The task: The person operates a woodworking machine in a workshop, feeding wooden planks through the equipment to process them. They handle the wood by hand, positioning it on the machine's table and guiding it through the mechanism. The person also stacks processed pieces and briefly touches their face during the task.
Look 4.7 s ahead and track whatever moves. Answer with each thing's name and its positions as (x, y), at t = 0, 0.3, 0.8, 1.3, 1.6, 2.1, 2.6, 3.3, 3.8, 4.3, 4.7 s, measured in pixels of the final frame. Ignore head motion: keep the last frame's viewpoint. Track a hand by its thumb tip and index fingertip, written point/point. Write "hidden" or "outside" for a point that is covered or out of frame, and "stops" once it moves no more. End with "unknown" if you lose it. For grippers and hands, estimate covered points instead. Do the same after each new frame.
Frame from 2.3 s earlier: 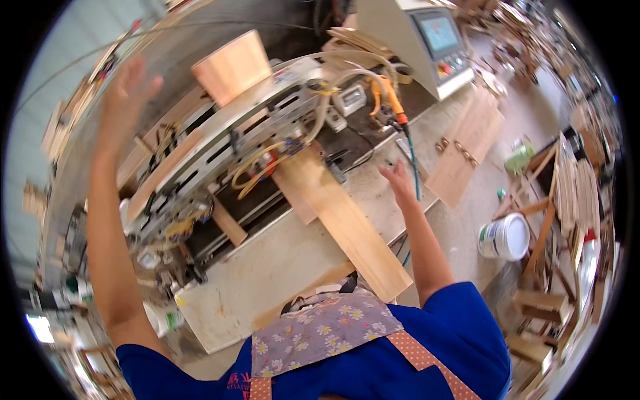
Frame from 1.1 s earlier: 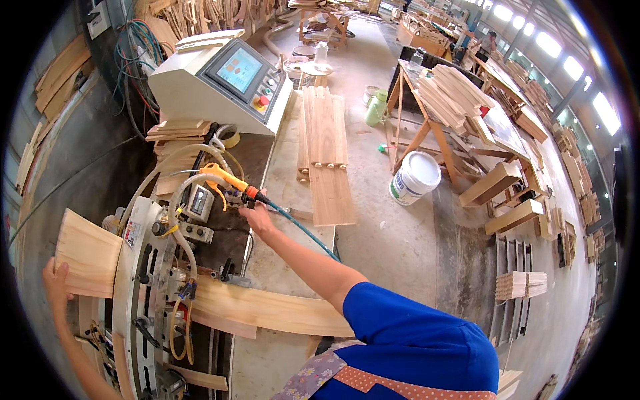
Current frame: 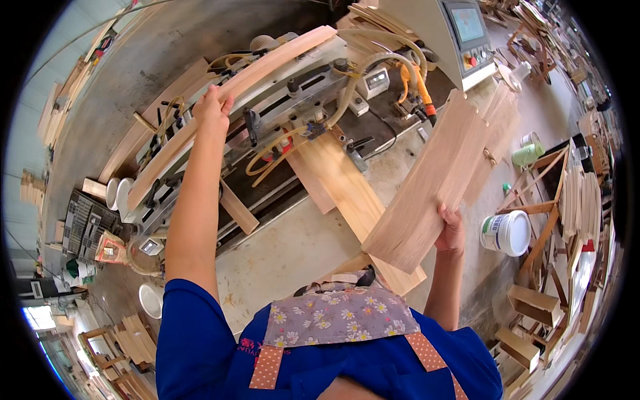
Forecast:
wide wooden board with notched end: (428, 182) (421, 186) (408, 182) (281, 218) (232, 245) (198, 296) (195, 374) (207, 371) (231, 335) (233, 302) (229, 308)
long pale wooden plank: (355, 205) (355, 205) (355, 205) (355, 205) (371, 211) (357, 212) (268, 281) (235, 301) (257, 277) stops
short wooden strip: (238, 208) (238, 208) (238, 208) (238, 208) (238, 208) (238, 208) (238, 208) (238, 208) (238, 208) (266, 211) (295, 229)
left hand: (210, 83)/(216, 86) (218, 85)/(222, 88) (246, 87)/(226, 72) (282, 234)/(273, 209) (214, 258)/(202, 244) (165, 321)/(164, 308) outside/(198, 399) outside/(209, 395) (223, 357)/(222, 350) (235, 322)/(249, 325) (303, 242)/(280, 214)
right hand: (441, 202)/(434, 185) (431, 210)/(426, 190) (412, 215)/(407, 194) (386, 194)/(390, 187) (385, 214)/(389, 215) (454, 253)/(456, 241) (339, 235)/(357, 238) (260, 286)/(260, 271) (243, 265)/(236, 256) (305, 243)/(294, 230) (336, 222)/(336, 203)

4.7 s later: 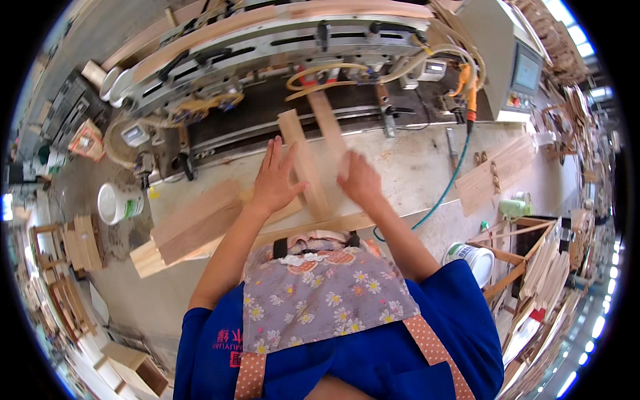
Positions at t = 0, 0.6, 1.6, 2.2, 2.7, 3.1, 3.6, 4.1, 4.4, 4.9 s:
long pinkish wooden strip: (330, 135) (320, 152) (324, 152) (322, 149) stops
orange air blow gun with teal hose: (469, 90) (482, 73) (444, 151) (445, 188) outside (200, 7) outside (477, 27) (474, 81) (468, 80)
left hand: (303, 184)/(292, 145) (326, 179)/(330, 146) (332, 177)/(332, 144) (328, 173)/(331, 144) (264, 134)/(249, 114) (268, 137)/(254, 120) (266, 138)/(250, 115) (259, 139)/(246, 115) (255, 139)/(243, 116) (260, 172)/(251, 143)
right hand: (342, 177)/(350, 159) (481, 87)/(478, 96) (433, 160)/(430, 169) (442, 212)/(440, 208) outside (190, 11)/(222, 9) outside (472, 18)/(477, 35) (479, 77)/(478, 82) (409, 108)/(404, 95)

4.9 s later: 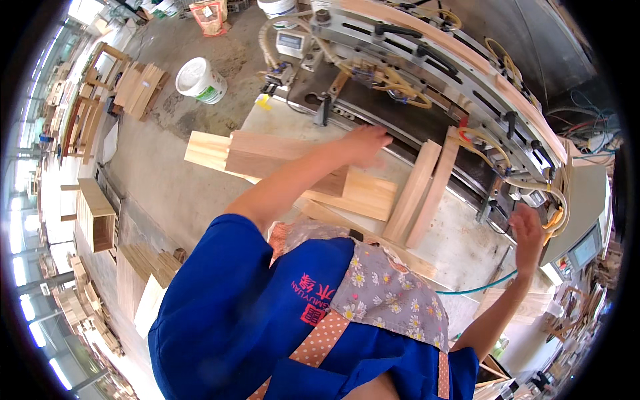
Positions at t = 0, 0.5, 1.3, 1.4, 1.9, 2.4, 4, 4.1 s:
wide wooden board with notched end: (280, 160) (290, 164) (358, 132) (365, 124) (436, 52) outside outside outside
left hand: (379, 166)/(388, 138) (290, 188)/(322, 152) (244, 155)/(277, 136) (307, 151)/(318, 128) (431, 45)/(430, 36) outside outside outside
right hand: (516, 216)/(518, 204) (422, 178)/(422, 165) (399, 204)/(403, 201) (396, 204)/(396, 199) (467, 100)/(459, 83) outside (453, 28)/(459, 22) (458, 37)/(464, 29)

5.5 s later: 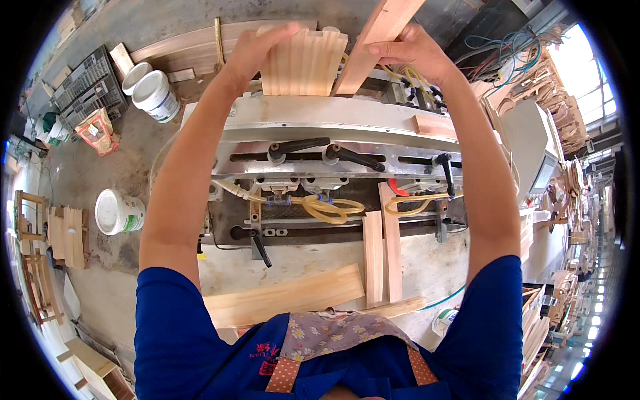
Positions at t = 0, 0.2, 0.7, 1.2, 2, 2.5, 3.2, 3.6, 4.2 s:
wide wooden board with notched end: (302, 62) (301, 61) (304, 62) (302, 55) (299, 61) (323, 71) (297, 64) (298, 60) (273, 78)
thick pinkish wooden batten: (375, 40) (363, 42) (355, 58) (357, 56) (353, 58) (355, 55) (367, 55) (363, 52) (349, 65)
left hand: (292, 29)/(290, 37) (285, 29)/(281, 35) (285, 33)/(278, 34) (298, 53)/(292, 39) (294, 43)/(287, 19) (316, 55)/(339, 30) (185, 238)/(194, 241) (190, 245)/(200, 248) (190, 240)/(203, 237)
right hand: (371, 47)/(366, 39) (359, 51)/(353, 40) (343, 87)/(343, 81) (338, 74)/(337, 67) (332, 77)/(332, 68) (332, 79)/(333, 69) (349, 72)/(349, 55) (341, 75)/(344, 60) (319, 53)/(342, 23)

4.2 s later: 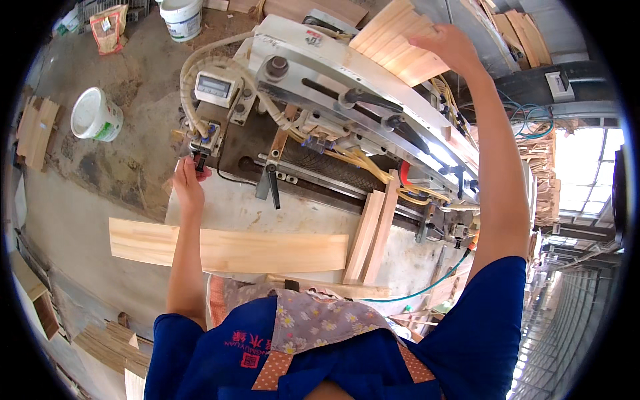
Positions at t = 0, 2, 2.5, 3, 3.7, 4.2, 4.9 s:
long pale wooden plank: (230, 250) (230, 250) (230, 250) (230, 250) (217, 226) (250, 247) (251, 221)
thick pinkish wooden batten: (428, 66) hidden hidden (440, 52) (440, 52) hidden hidden
right hand: (413, 44)/(434, 32) outside/(484, 4) outside unknown

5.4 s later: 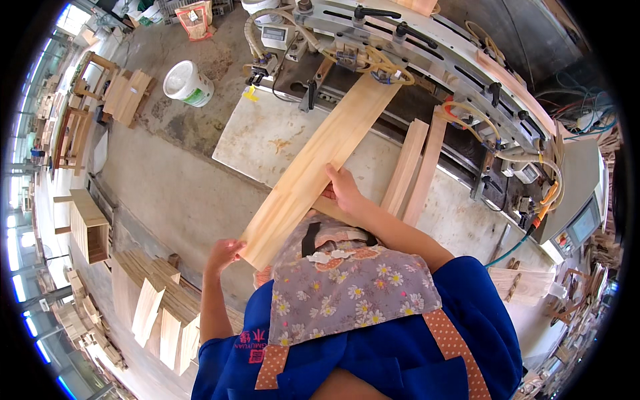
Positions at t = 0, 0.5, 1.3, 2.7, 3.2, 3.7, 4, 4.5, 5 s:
long pale wooden plank: (318, 165) (307, 159) (312, 159) (307, 166) (311, 175) stops
short wooden strip: (405, 168) (405, 168) (405, 168) (402, 149) (368, 105) stops
left hand: (245, 243)/(241, 251) (286, 176)/(280, 184) (292, 161)/(288, 175) (343, 123)/(332, 99) (347, 120)/(333, 101) (344, 117)/(333, 101) (342, 116)/(332, 102) (341, 117)/(333, 106) (334, 118)/(332, 119)
right hand: (329, 161)/(321, 164) (322, 140)/(318, 146) (329, 129)/(327, 134) (390, 183)/(404, 164) (352, 132)/(370, 106) (364, 125)/(376, 95) (360, 123)/(375, 97) (345, 137)/(358, 130) (330, 139)/(328, 142)

